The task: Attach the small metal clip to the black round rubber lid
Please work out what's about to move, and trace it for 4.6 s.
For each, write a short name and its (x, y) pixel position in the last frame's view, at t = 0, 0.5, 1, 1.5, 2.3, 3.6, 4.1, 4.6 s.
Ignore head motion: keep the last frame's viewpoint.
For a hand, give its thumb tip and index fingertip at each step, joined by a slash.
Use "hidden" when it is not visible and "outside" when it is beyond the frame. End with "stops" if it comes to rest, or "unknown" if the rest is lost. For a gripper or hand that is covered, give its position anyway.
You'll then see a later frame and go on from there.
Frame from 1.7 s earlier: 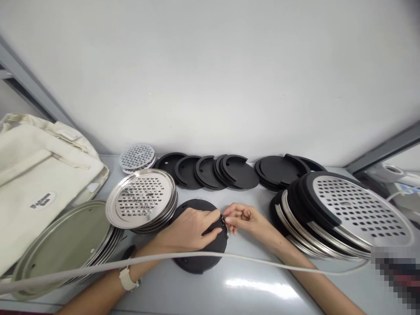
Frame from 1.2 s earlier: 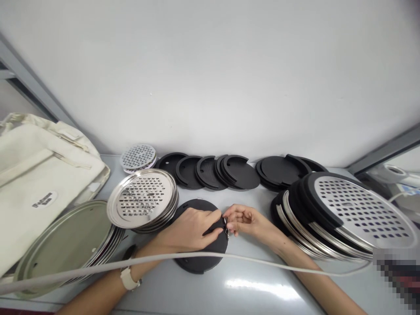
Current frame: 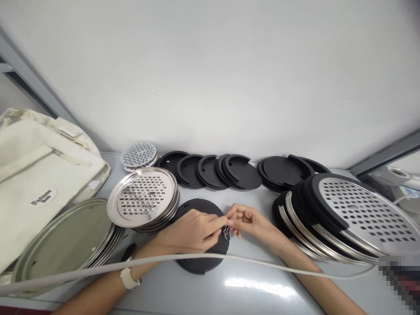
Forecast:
small metal clip: (227, 232) (234, 233) (232, 239) (232, 243) (234, 239) (237, 220) (231, 223) (228, 223)
left hand: (218, 231)/(219, 231) (217, 233)/(225, 235) (217, 222)/(225, 224) (215, 216)/(221, 220) (220, 222)/(219, 225) (221, 227)/(225, 227) (223, 230)/(231, 216) (221, 218)/(221, 222)
right hand: (229, 222)/(229, 220) (230, 225)/(232, 221) (232, 228)/(235, 223) (236, 227)/(233, 227) (235, 237)/(239, 232) (241, 222)/(243, 222) (239, 229)/(236, 219) (238, 223)/(233, 227)

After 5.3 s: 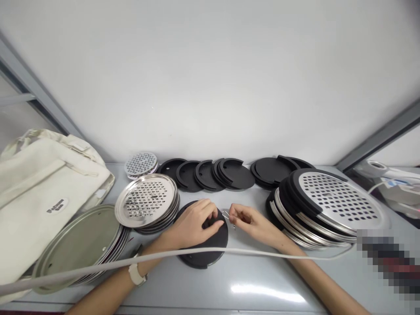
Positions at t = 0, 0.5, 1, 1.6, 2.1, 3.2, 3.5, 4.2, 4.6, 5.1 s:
small metal clip: (226, 215) (224, 219) (226, 217) (228, 219) (227, 222) (217, 215) (223, 217) (222, 218) (225, 214) (227, 217)
left hand: (219, 223)/(216, 221) (217, 226)/(216, 222) (218, 227)/(229, 212) (219, 226)/(230, 221) (219, 226)/(232, 220) (216, 216)/(217, 217) stops
right hand: (229, 217)/(235, 224) (229, 220)/(236, 227) (228, 218)/(236, 228) (230, 220)/(233, 236) (227, 225)/(229, 237) (229, 214)/(230, 219) (227, 219)/(227, 217) (227, 222)/(227, 226) (232, 215)/(232, 220) (234, 220)/(233, 221)

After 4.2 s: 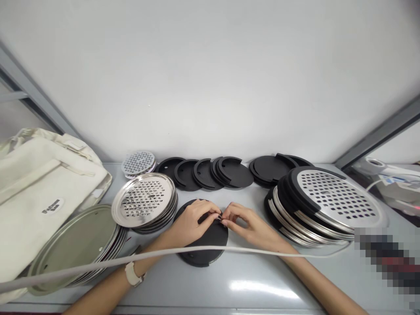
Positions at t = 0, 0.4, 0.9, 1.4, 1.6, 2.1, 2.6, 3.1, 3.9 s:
black round rubber lid: (201, 233) (201, 233) (201, 233) (213, 246) (216, 246) stops
small metal clip: (220, 217) (223, 213) (226, 216) (228, 209) (228, 208) (226, 209) (232, 212) (232, 212) (228, 210)
left hand: (216, 214)/(220, 215) (218, 227)/(219, 214) (214, 224)/(217, 216) (223, 225)/(220, 217) (224, 218)/(222, 213) (223, 216)/(228, 212) (227, 224)/(232, 214) stops
right hand: (225, 221)/(225, 225) (230, 214)/(231, 219) (232, 218)/(232, 220) (232, 209)/(235, 215) (233, 208)/(237, 212) (231, 211)/(230, 209) (231, 214)/(236, 215) (232, 215)/(238, 220) (233, 216)/(234, 223)

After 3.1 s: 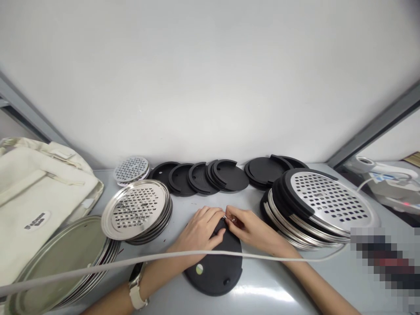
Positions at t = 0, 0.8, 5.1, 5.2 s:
black round rubber lid: (213, 255) (213, 255) (209, 262) (209, 263)
small metal clip: (227, 218) (224, 216) (227, 228) (227, 228)

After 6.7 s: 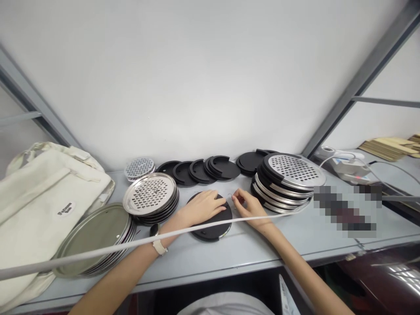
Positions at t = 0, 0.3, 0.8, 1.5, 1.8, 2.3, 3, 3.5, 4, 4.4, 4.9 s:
small metal clip: (231, 198) (231, 203) (230, 204) (229, 201) (231, 201) (232, 205) (230, 203) (230, 205) stops
left hand: (225, 209)/(221, 208) (225, 209)/(222, 208) (226, 212)/(227, 205) (226, 213)/(233, 198) (226, 212)/(234, 200) (225, 212)/(232, 207) (226, 212)/(232, 207) (227, 212)/(232, 205) (227, 212)/(232, 204) (227, 213)/(235, 208) (227, 213)/(235, 207)
right hand: (234, 198)/(236, 203) (232, 204)/(236, 210) (231, 206)/(235, 212) (231, 207)/(235, 212) (231, 207)/(234, 212) (231, 209)/(236, 215) (231, 210)/(230, 214) (232, 210)/(228, 210) (231, 209)/(231, 213) (231, 211)/(231, 215) (232, 212)/(232, 217)

